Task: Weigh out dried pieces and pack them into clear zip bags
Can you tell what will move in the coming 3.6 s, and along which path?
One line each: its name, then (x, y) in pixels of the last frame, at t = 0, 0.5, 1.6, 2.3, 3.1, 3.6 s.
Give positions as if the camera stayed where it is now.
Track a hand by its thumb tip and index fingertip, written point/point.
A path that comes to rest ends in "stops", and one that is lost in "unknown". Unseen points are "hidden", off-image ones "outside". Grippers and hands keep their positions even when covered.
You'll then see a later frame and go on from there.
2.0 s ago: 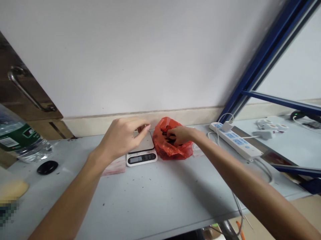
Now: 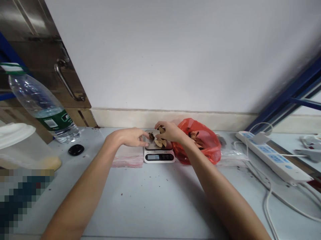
clear zip bag: hidden hidden (127, 151) (137, 136) (137, 132) (136, 141)
left hand: (148, 145)/(148, 139) (144, 141)/(148, 137) (127, 148)/(128, 149) (148, 120)/(140, 114) (146, 144)/(145, 121) (142, 153)/(142, 134)
right hand: (157, 137)/(154, 130) (171, 125)/(163, 123) (186, 130)/(177, 123) (153, 128)/(153, 127) (158, 131)/(157, 126) (163, 144)/(155, 139)

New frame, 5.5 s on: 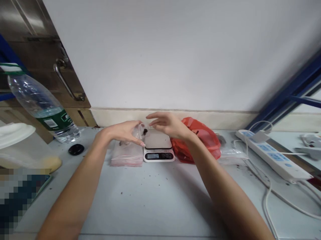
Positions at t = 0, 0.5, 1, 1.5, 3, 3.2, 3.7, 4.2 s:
clear zip bag: (135, 138) (147, 131) (159, 134) (162, 137) (184, 136) (223, 108) (234, 153) (234, 153)
handful of dried brown pieces: hidden (144, 141) (157, 143) (160, 145) (177, 144) (211, 110) hidden hidden
left hand: (147, 146)/(145, 129) (147, 117)/(146, 120) (150, 117)/(149, 125) (157, 120)/(156, 129) (179, 124)/(181, 120) (177, 125)/(180, 122) (176, 131)/(179, 131) (174, 131)/(176, 131)
right hand: (154, 128)/(143, 122) (153, 119)/(162, 120) (162, 119)/(171, 119) (157, 121)/(160, 126) (181, 133)/(178, 138) (225, 110)/(212, 104) (212, 128)/(205, 130) (193, 141)/(185, 140)

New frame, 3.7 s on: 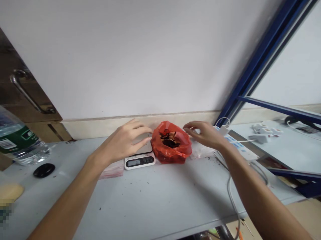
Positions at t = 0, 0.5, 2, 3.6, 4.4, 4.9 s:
handful of dried brown pieces: hidden (168, 138) (139, 146) stops
left hand: (149, 136)/(153, 136) (147, 136)/(150, 137) (109, 146)/(110, 144) (120, 167)/(129, 141) (123, 160)/(127, 140) (124, 160)/(128, 140)
right hand: (183, 129)/(179, 132) (172, 142)/(165, 143) (140, 134)/(133, 136) (169, 145)/(164, 144) (142, 139)/(140, 139) (139, 137)/(139, 138)

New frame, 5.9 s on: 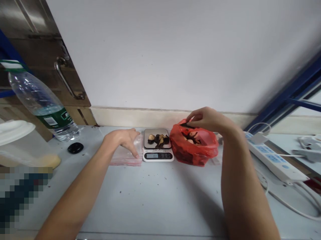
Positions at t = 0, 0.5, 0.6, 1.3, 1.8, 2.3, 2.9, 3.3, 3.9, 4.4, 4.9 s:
clear zip bag: (131, 145) (137, 140) (135, 140) (135, 141) (136, 142) (137, 142) (137, 139) (135, 137) (133, 136) (130, 139) (131, 140)
handful of dried brown pieces: (159, 139) (159, 139) (159, 139) (156, 139) (158, 138) (159, 133) (147, 127) (142, 128) (134, 138) (124, 146) (125, 147)
left hand: (139, 160)/(141, 141) (146, 150)/(145, 132) (144, 150)/(143, 131) (145, 152)/(144, 135) (145, 152)/(145, 135) (148, 151)/(146, 137) (151, 144)/(152, 133) (148, 141)/(147, 129) (148, 139)/(148, 130) (145, 139)/(141, 126) (148, 143)/(146, 132)
right hand: (188, 125)/(185, 125) (169, 129)/(164, 128) (163, 138)/(160, 130) (157, 149)/(154, 143) (165, 143)/(155, 141) (162, 138)/(153, 132) (145, 136)/(147, 125) (148, 132)/(145, 117) (149, 131)/(148, 116) (155, 140)/(148, 138) (157, 129)/(149, 126)

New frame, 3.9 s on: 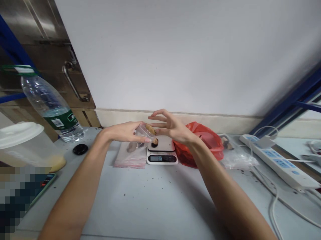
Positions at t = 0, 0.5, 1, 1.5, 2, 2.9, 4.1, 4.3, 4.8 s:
clear zip bag: (139, 139) (136, 141) (137, 143) (157, 140) (165, 134) (161, 134) (264, 120) (236, 151) (235, 150)
handful of dried brown pieces: (138, 140) (129, 148) (129, 149) (158, 151) (162, 143) (157, 143) (247, 110) (227, 139) hidden
left hand: (153, 141)/(152, 132) (149, 141)/(145, 128) (152, 145)/(150, 134) (153, 132)/(157, 124) (155, 118)/(151, 125) (151, 117)/(151, 124) (184, 132)/(186, 133) (186, 133)/(188, 134) (180, 132)/(181, 134)
right hand: (153, 133)/(153, 119) (159, 143)/(152, 140) (161, 131)/(154, 129) (162, 129)/(166, 128) (167, 124)/(173, 119) (166, 121)/(169, 125) (261, 127)/(244, 111) (228, 161)/(218, 144) unknown

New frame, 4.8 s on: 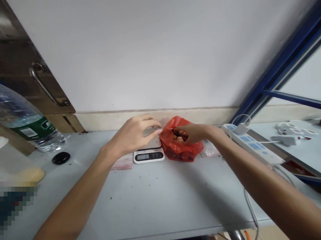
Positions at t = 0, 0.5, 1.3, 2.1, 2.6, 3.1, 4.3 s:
clear zip bag: hidden hidden hidden (116, 156) (116, 156) (117, 155) (130, 131)
handful of dried brown pieces: hidden hidden (181, 130) (145, 140) stops
left hand: (160, 129)/(162, 131) (157, 128)/(159, 131) (149, 124)/(151, 127) (127, 141)/(131, 134) (125, 163)/(127, 151) (113, 157)/(123, 156) (138, 146)/(141, 114)

